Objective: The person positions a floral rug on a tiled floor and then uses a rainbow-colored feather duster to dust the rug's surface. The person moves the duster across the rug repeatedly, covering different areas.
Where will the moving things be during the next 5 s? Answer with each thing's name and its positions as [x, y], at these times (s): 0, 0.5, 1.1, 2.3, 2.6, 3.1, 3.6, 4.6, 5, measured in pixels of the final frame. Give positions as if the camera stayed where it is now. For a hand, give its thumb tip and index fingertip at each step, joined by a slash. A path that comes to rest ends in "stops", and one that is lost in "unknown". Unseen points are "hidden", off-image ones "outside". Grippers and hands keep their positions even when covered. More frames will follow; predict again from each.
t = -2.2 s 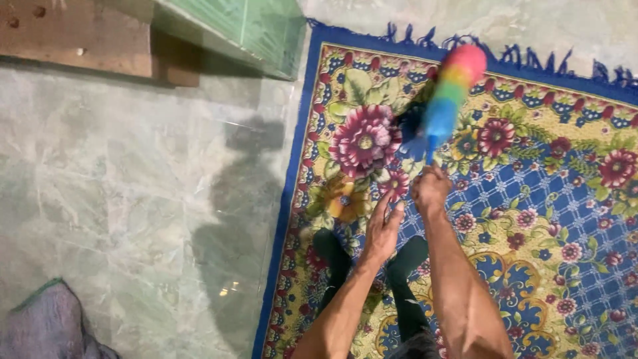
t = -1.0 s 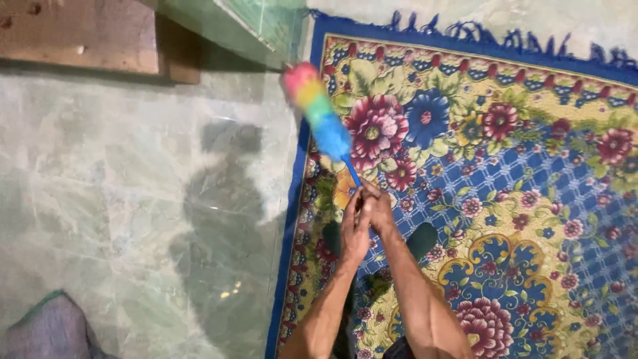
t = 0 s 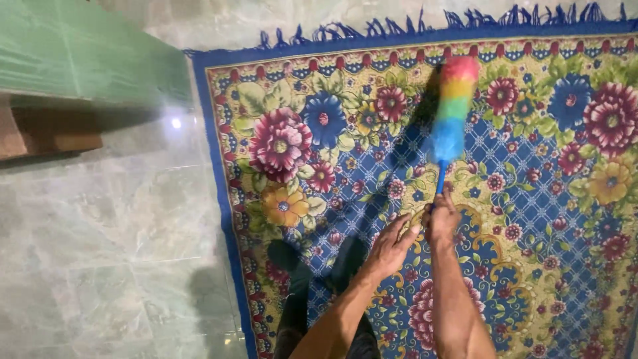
rainbow feather duster: [452, 118] [333, 137] [356, 140] [397, 122] [318, 146] [366, 124] [295, 123] [333, 152] [361, 152]
left hand: [416, 227]/[408, 213] [381, 217]/[368, 210] [384, 224]/[373, 216] [353, 231]/[337, 219] [340, 228]/[332, 220] [333, 235]/[321, 221] [318, 240]/[313, 224] [325, 258]/[320, 241] [371, 259]/[366, 245]
right hand: [438, 195]/[442, 185] [375, 208]/[375, 198] [375, 213]/[370, 214] [379, 201]/[381, 191] [345, 217]/[340, 210] [360, 190]/[363, 182] [332, 201]/[333, 189] [350, 234]/[351, 223] [375, 236]/[376, 226]

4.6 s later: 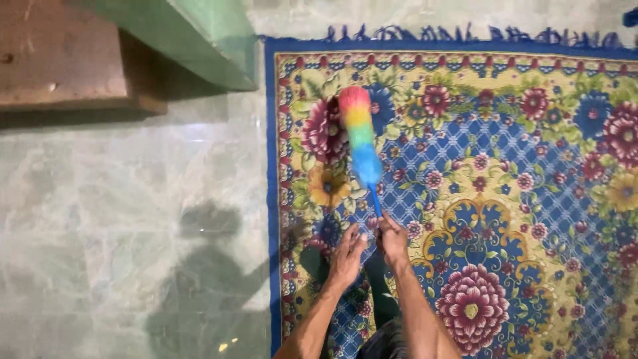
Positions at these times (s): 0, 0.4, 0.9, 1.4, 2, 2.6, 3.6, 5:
rainbow feather duster: [362, 144] [387, 144] [456, 128] [425, 131] [450, 112] [486, 130] [395, 146] [376, 148]
left hand: [364, 237]/[355, 224] [406, 238]/[398, 228] [466, 230]/[448, 222] [470, 209]/[460, 200] [458, 200]/[449, 195] [449, 209]/[438, 205] [437, 212]/[428, 207] [398, 221]/[383, 215]
right hand: [381, 219]/[380, 210] [403, 221]/[403, 213] [462, 209]/[460, 199] [442, 193]/[439, 187] [454, 174]/[448, 171] [473, 189]/[470, 184] [421, 206]/[414, 206] [392, 205]/[388, 207]

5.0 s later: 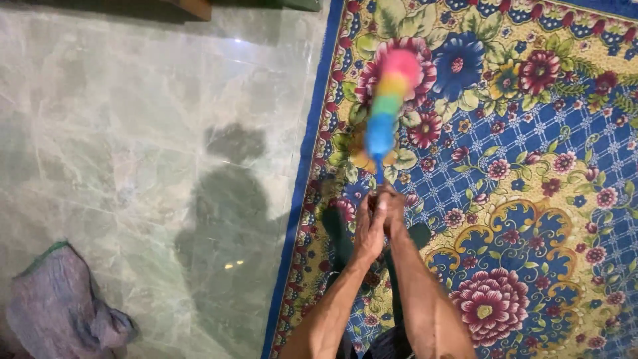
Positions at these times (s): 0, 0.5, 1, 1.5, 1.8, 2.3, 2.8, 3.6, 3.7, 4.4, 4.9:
rainbow feather duster: [384, 113] [409, 101] [336, 104] [403, 103] [481, 106] [566, 129] [522, 116] [547, 130] [555, 146] [517, 141] [393, 130]
left hand: [382, 204]/[368, 193] [378, 207]/[364, 194] [384, 211]/[365, 196] [433, 226]/[414, 204] [473, 231]/[458, 214] [539, 221]/[519, 207] [525, 216]/[508, 200] [504, 226]/[479, 213] [495, 227]/[473, 215] [456, 226]/[438, 214] [438, 220]/[425, 208]
right hand: [384, 185]/[379, 186] [392, 178]/[393, 168] [371, 191]/[369, 181] [415, 202]/[414, 191] [461, 206]/[462, 194] [522, 196]/[518, 192] [505, 209]/[495, 205] [502, 219]/[497, 215] [508, 218]/[510, 206] [479, 219]/[482, 209] [418, 211]/[416, 199]

